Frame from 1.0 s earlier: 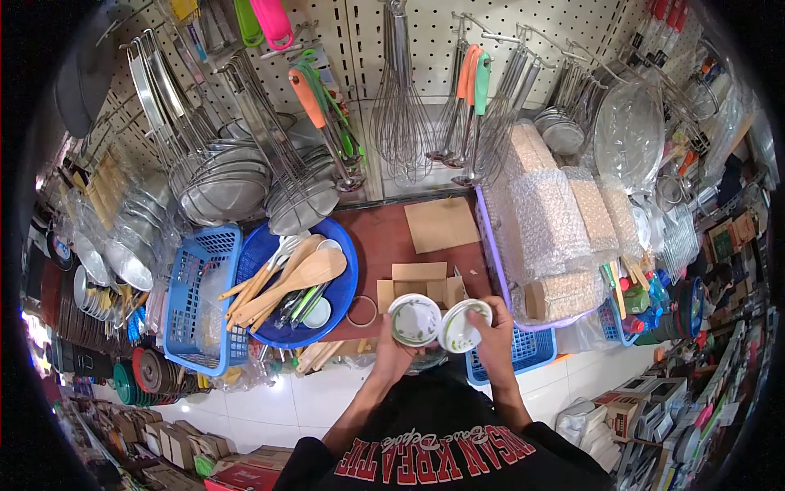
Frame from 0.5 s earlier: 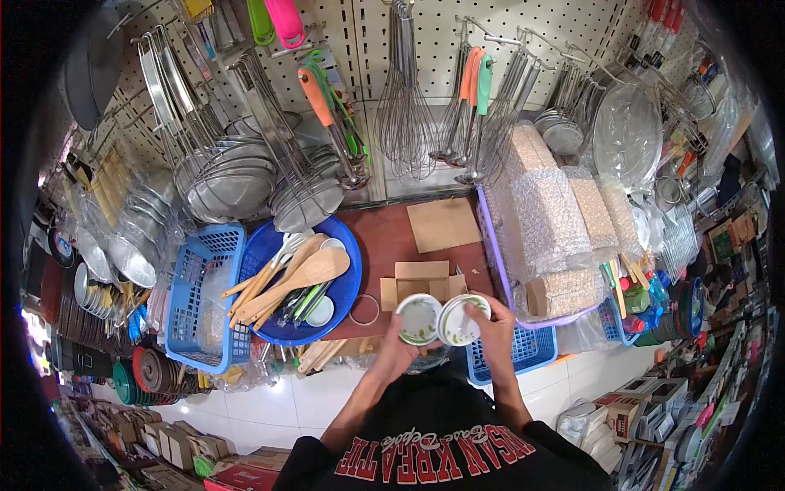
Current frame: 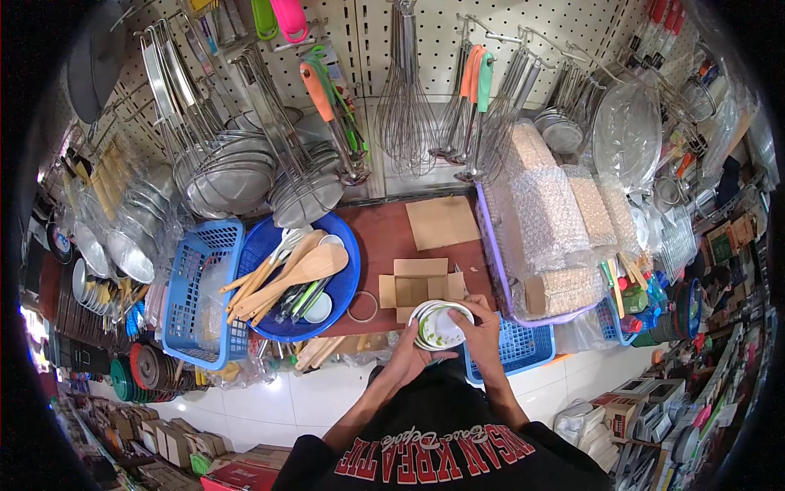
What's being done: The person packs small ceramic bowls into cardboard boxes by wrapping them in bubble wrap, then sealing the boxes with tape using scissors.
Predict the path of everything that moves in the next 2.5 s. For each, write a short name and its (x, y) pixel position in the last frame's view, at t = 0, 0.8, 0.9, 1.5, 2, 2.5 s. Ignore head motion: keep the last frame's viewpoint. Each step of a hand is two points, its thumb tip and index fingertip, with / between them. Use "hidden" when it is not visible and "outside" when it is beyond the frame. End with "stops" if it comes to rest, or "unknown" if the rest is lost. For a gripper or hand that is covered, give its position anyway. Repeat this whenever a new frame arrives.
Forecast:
stack of small white ceramic bowls: (426, 327) (400, 308) (415, 314) (426, 321) (390, 297) (417, 299)
stack of small white bowls with green leaf pattern: (444, 325) (474, 317) (463, 318) (446, 317) (474, 306) (428, 298)
left hand: (412, 317)/(436, 311) (369, 300)/(405, 295) (387, 304)/(419, 300) (406, 309)/(438, 307) (358, 290)/(394, 284) (397, 290)/(417, 284)
right hand: (451, 314)/(450, 302) (480, 302)/(483, 287) (469, 303)/(471, 288) (452, 307)/(452, 291) (489, 297)/(485, 289) (445, 294)/(448, 283)

